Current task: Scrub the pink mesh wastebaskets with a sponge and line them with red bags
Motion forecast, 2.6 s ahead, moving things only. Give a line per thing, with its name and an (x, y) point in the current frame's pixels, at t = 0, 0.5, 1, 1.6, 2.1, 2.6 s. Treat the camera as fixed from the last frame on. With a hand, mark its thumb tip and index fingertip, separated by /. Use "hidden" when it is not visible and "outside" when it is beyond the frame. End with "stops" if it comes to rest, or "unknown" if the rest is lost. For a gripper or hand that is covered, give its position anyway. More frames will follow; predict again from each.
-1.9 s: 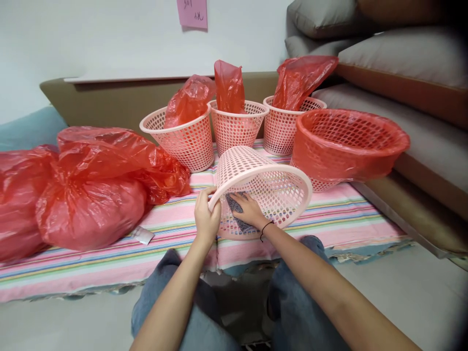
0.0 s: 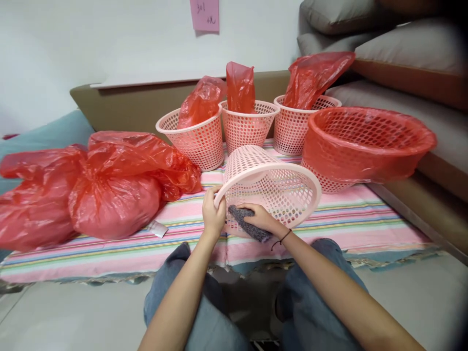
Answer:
pink mesh wastebasket: (265, 190) (258, 191) (254, 189) (252, 190) (253, 192) (258, 202)
gray scrubbing sponge cloth: (249, 223) (297, 270) (324, 212) (315, 211) (320, 216) (320, 216)
left hand: (221, 197)/(224, 190) (221, 197)/(221, 189) (222, 205)/(220, 196) (225, 210)/(220, 204) (226, 219)/(222, 214) (203, 178)/(204, 188)
right hand: (246, 218)/(234, 208) (301, 267)/(281, 246) (327, 210)/(322, 199) (307, 209)/(306, 196) (306, 208)/(297, 205) (334, 158)/(324, 167)

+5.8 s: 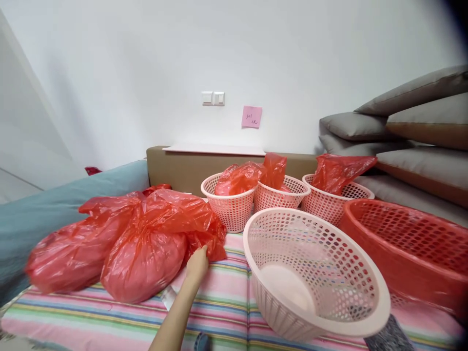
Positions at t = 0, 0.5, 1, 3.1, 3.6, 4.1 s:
empty red plastic bag: (205, 234) (216, 289) outside outside outside outside

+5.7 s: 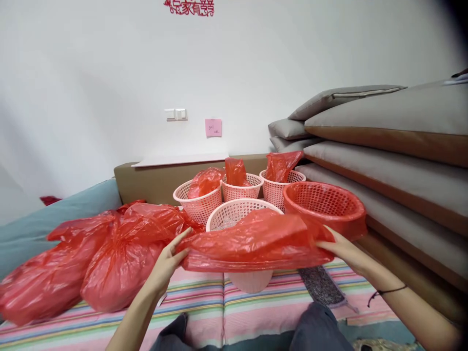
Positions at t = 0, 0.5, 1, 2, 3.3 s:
empty red plastic bag: (254, 244) (255, 232) (255, 239) (243, 225) (251, 212)
left hand: (193, 249)/(192, 229) (206, 222)/(205, 224) (221, 251)/(222, 236) (191, 194)/(192, 193) (218, 216)/(223, 220)
right hand: (310, 241)/(305, 225) (302, 204)/(299, 202) (295, 223)/(277, 201) (295, 212)/(296, 185) (302, 217)/(289, 218)

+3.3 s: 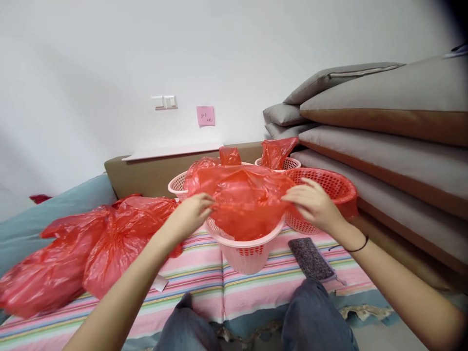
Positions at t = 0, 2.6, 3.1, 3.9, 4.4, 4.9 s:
pink mesh wastebasket: (246, 234) hidden (257, 264) (265, 266) (268, 259) (272, 265)
empty red plastic bag: (245, 200) hidden (263, 273) (272, 274) (277, 268) (282, 267)

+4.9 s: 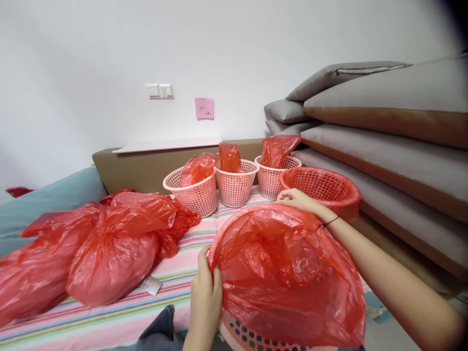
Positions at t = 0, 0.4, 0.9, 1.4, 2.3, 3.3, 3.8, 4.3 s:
pink mesh wastebasket: (284, 278) (269, 275) (265, 270) (263, 263) (254, 232) (252, 234) (258, 246) (252, 277)
empty red plastic bag: (287, 273) (273, 260) (268, 250) (266, 246) (254, 227) (252, 232) (258, 244) (252, 275)
left hand: (215, 265)/(211, 247) (211, 259)/(206, 243) (210, 255)/(206, 244) (211, 252)/(206, 241) (238, 256)/(219, 239) (232, 255)/(216, 245) (230, 269)/(213, 252) (198, 294)/(192, 276)
right hand: (276, 202)/(279, 206) (317, 223)/(309, 224) (330, 241)/(328, 243) (337, 267)/(326, 265) (297, 243)/(295, 244) (282, 264)/(281, 262) unknown

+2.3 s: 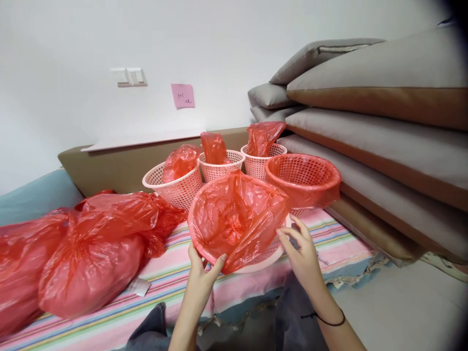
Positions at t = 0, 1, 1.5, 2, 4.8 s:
pink mesh wastebasket: (238, 226) (238, 228) (243, 239) (236, 272) hidden
empty red plastic bag: (238, 220) (238, 226) (243, 237) (236, 270) (229, 297)
left hand: (222, 253)/(203, 236) (216, 252)/(200, 242) (213, 266)/(197, 250) (179, 297)/(175, 278) (249, 309)/(245, 268)
right hand: (280, 232)/(279, 233) (269, 253)/(268, 251) unknown

